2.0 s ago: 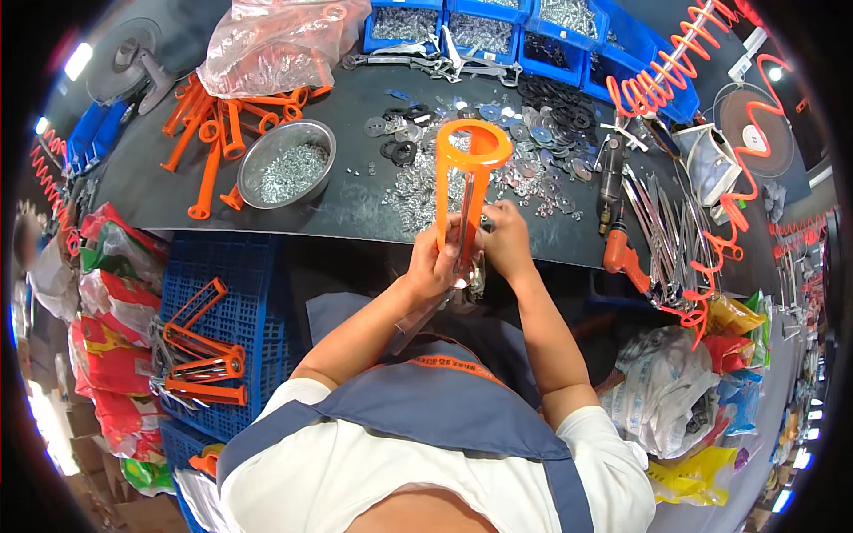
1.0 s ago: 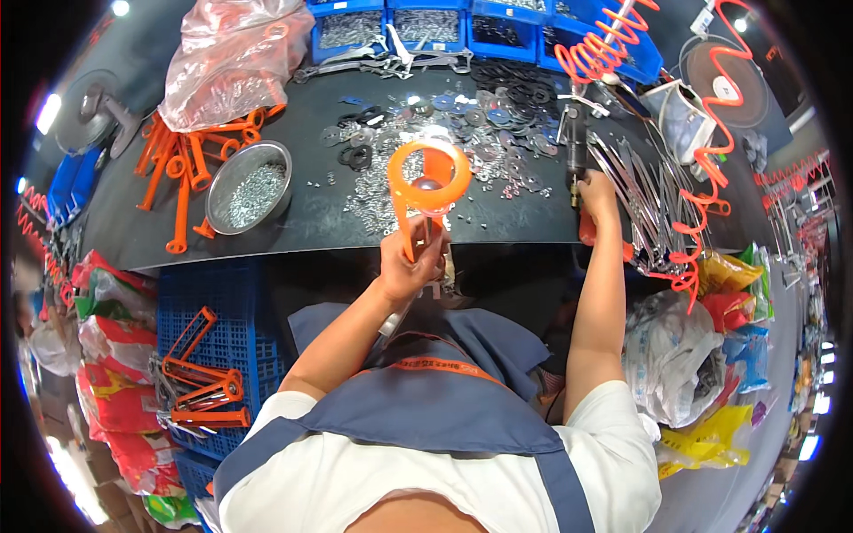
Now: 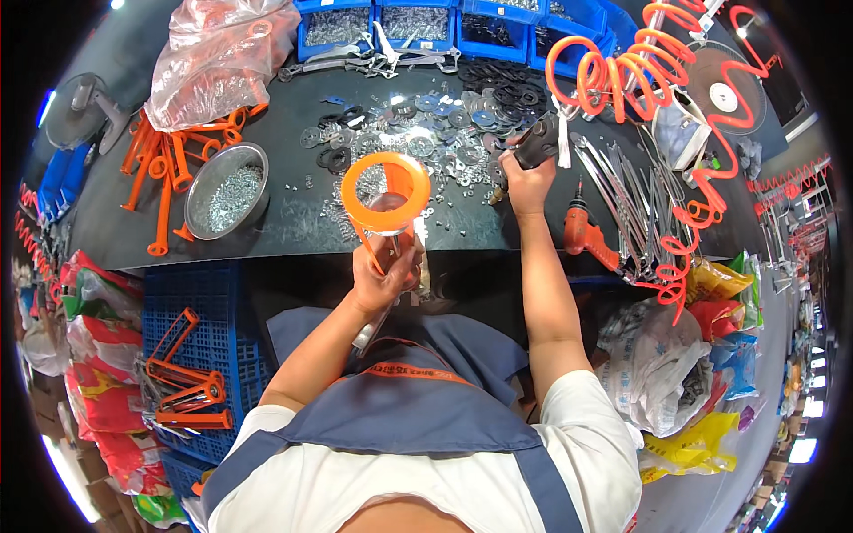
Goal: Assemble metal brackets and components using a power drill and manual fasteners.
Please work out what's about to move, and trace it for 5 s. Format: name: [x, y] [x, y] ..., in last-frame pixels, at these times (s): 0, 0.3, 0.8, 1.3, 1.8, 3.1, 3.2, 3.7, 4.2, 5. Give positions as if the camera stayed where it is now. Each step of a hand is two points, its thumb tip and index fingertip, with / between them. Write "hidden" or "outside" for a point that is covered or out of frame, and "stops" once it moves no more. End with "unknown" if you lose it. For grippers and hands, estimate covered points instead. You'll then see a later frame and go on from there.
orange caulking gun with metal handle: [386, 227] [392, 224] [408, 205] [415, 215] [420, 218] [192, 268] [167, 286] [187, 380] hidden hidden
black pneumatic riveter: [532, 149] [512, 164] [581, 88] [344, 24] [372, 18] hidden hidden [566, 165] stops
left hand: [411, 249]/[410, 247] [411, 245]/[411, 241] [416, 235]/[417, 240] [420, 238]/[423, 239] [419, 239]/[423, 240] [201, 263]/[207, 249] [191, 298]/[182, 281] [159, 369]/[153, 348] [312, 97]/[323, 73] [315, 111]/[319, 88]
right hand: [509, 151]/[519, 140] [490, 162]/[500, 146] [547, 62]/[554, 54] [344, 55]/[342, 21] [346, 68]/[347, 37] [316, 308]/[306, 277] [328, 326]/[315, 299] [363, 310]/[350, 298] [513, 222]/[513, 211] [503, 226]/[503, 212]

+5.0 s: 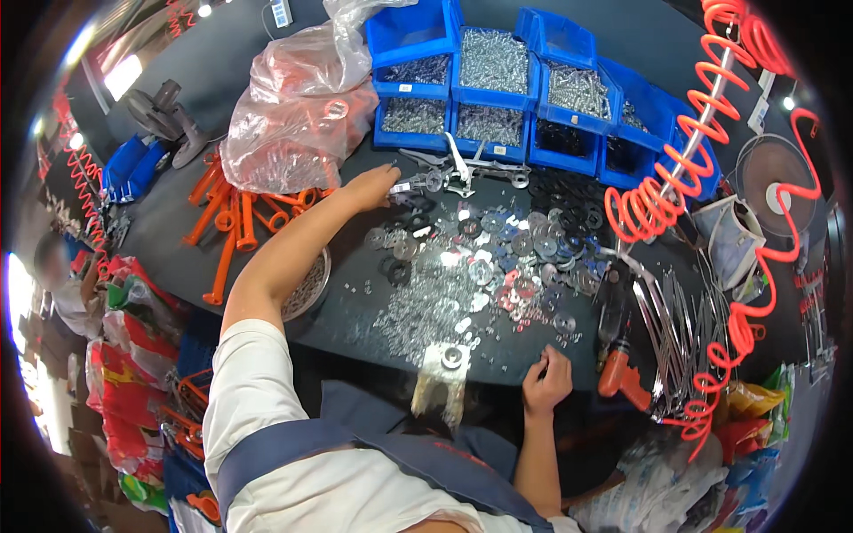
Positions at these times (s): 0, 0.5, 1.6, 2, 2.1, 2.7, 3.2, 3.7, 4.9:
silver handle bracket with round head: [416, 185] [427, 317] [369, 409] [396, 414] [401, 416] [387, 407] [349, 395] [334, 405] [373, 424]
left hand: [386, 204]/[392, 181] [427, 343]/[431, 335] [372, 385]/[380, 357] [396, 384]/[398, 359] [404, 388]/[405, 361] [398, 386]/[393, 365] [349, 371]/[349, 362] [330, 382]/[331, 372] [387, 389]/[391, 377]
right hand: [546, 359]/[549, 347] [443, 363]/[459, 341] [503, 310]/[505, 298] [451, 366]/[458, 353] [428, 386]/[439, 378] [407, 392]/[410, 386] [425, 259]/[423, 250] [432, 243]/[434, 241] [397, 410]/[388, 399]

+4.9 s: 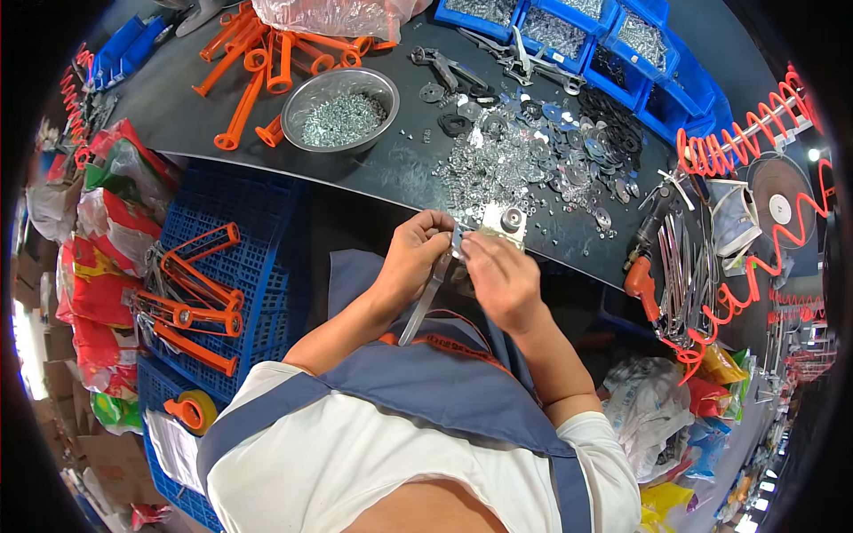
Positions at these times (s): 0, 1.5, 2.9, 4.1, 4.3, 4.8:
silver handle bracket with round head: [436, 277] [431, 240] [454, 247] [463, 231] [491, 237] [500, 240]
silver trigger lever: hidden [591, 252] [444, 284] [432, 296] [447, 301] [449, 303]
left hand: [452, 239]/[458, 227] [454, 212]/[448, 175] [414, 276]/[433, 225] [509, 243]/[501, 249] [522, 253]/[516, 247] [525, 265]/[518, 253]
right hand: [472, 259]/[471, 242] [589, 303]/[591, 278] [495, 285]/[494, 270] [573, 220]/[575, 214] [544, 243]/[546, 242] [563, 249]/[562, 235]

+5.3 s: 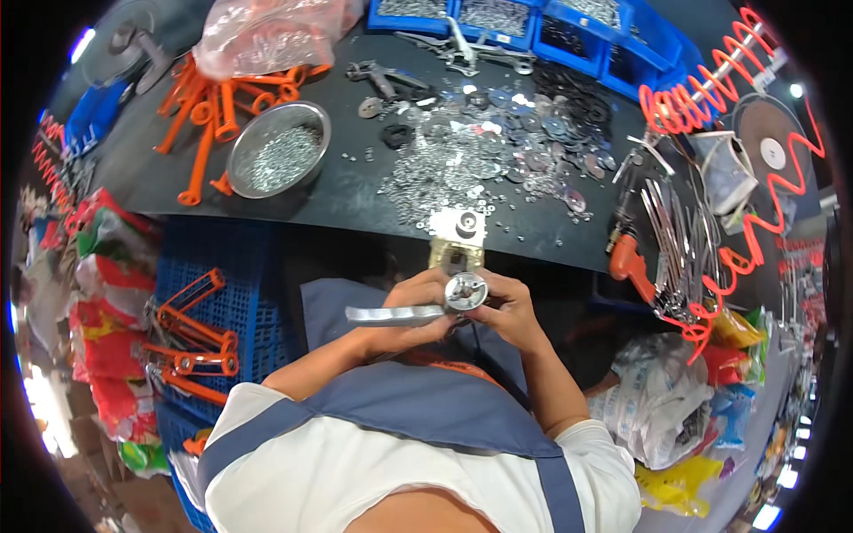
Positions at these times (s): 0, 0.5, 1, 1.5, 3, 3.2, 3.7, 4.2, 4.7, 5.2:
silver handle bracket with round head: [420, 309] [389, 313] [359, 312] [386, 325] [424, 329] [402, 319] [402, 311] [422, 317] [440, 305] [456, 311]
silver trigger lever: [385, 352] [385, 356] [384, 360] [383, 365] [407, 361] [392, 346] [397, 345] [414, 342] [427, 339] hidden
thin metal push rod: [468, 337] [466, 333] [452, 322] [467, 333] [481, 329] [469, 325] hidden hidden hidden hidden
left hand: [454, 322]/[459, 307] [442, 304]/[442, 303] [426, 300]/[430, 299] [445, 301]/[445, 301] [466, 296]/[463, 238] [444, 276]/[463, 243] [449, 282]/[471, 259] [472, 299]/[478, 270] [430, 304]/[442, 270] [449, 287]/[455, 276]
right hand: [470, 307]/[469, 289] [508, 151]/[509, 145] [492, 140]/[497, 139] [496, 146]/[503, 143] [479, 250]/[480, 239] [541, 241]/[538, 224] [514, 244]/[509, 240] [417, 151]/[416, 141] [489, 251]/[489, 244] [474, 287]/[472, 272]

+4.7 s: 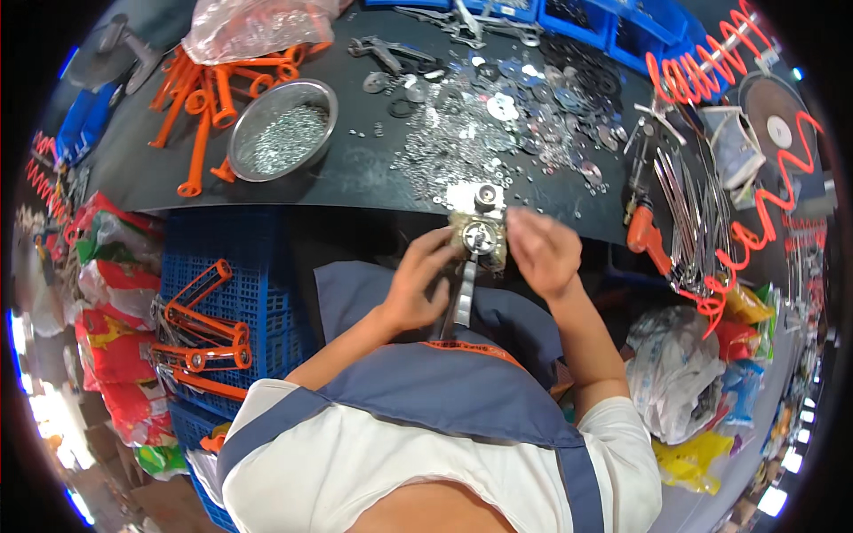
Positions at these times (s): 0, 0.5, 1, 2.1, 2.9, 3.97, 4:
silver handle bracket with round head: [468, 280] [474, 289] [480, 293] [468, 290] [461, 289] stops
orange caulking gun barrel frame: [197, 156] [197, 156] [197, 156] [197, 156] [197, 156] [190, 184] [196, 181]
left hand: [448, 281]/[460, 244] [467, 262]/[473, 250] [465, 265]/[478, 255] [479, 241]/[480, 229] [402, 222]/[400, 198] [186, 208]/[198, 191] [192, 208]/[204, 191]
right hand: [510, 223]/[510, 216] [493, 262]/[491, 246] [498, 262]/[499, 247] [469, 261]/[463, 256] [535, 220]/[533, 220] [520, 186]/[511, 187] [520, 195]/[512, 196]

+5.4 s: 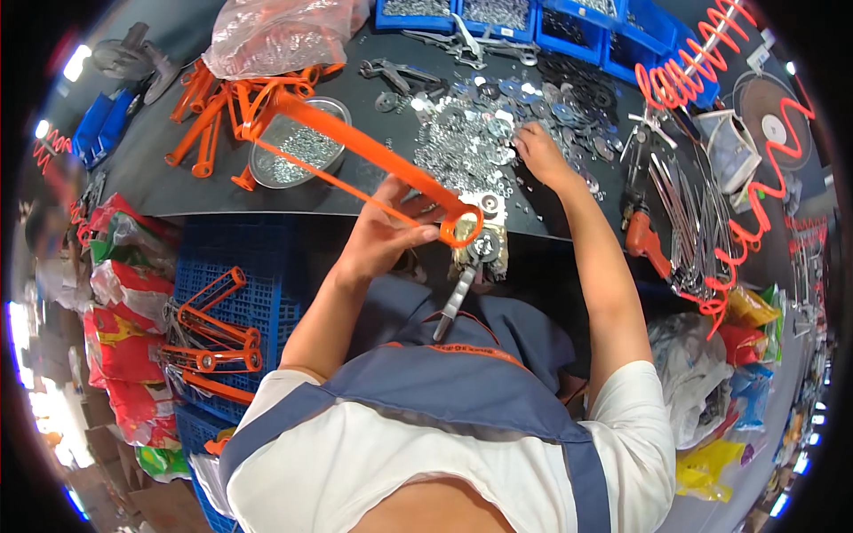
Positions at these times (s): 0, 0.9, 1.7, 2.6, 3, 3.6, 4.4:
orange pneumatic drill: [644, 240] [644, 240] [644, 240] [634, 232] [651, 248] [585, 292] [547, 319]
orange caulking gun barrel frame: [360, 157] [485, 175] [492, 184] [473, 169] stops
small screw: hidden hidden hidden hidden hidden [414, 251] [441, 270]
left hand: [433, 231]/[427, 173] [474, 266]/[459, 217] [472, 272]/[480, 240] [317, 151]/[316, 137] [302, 139]/[305, 137] [402, 226]/[410, 245] [432, 252]/[439, 270]
right hand: [511, 140]/[515, 137] [496, 254]/[493, 241] [500, 278]/[487, 263] [648, 250]/[649, 226] [645, 266]/[650, 247] [583, 337]/[547, 286] [522, 346]/[516, 322]

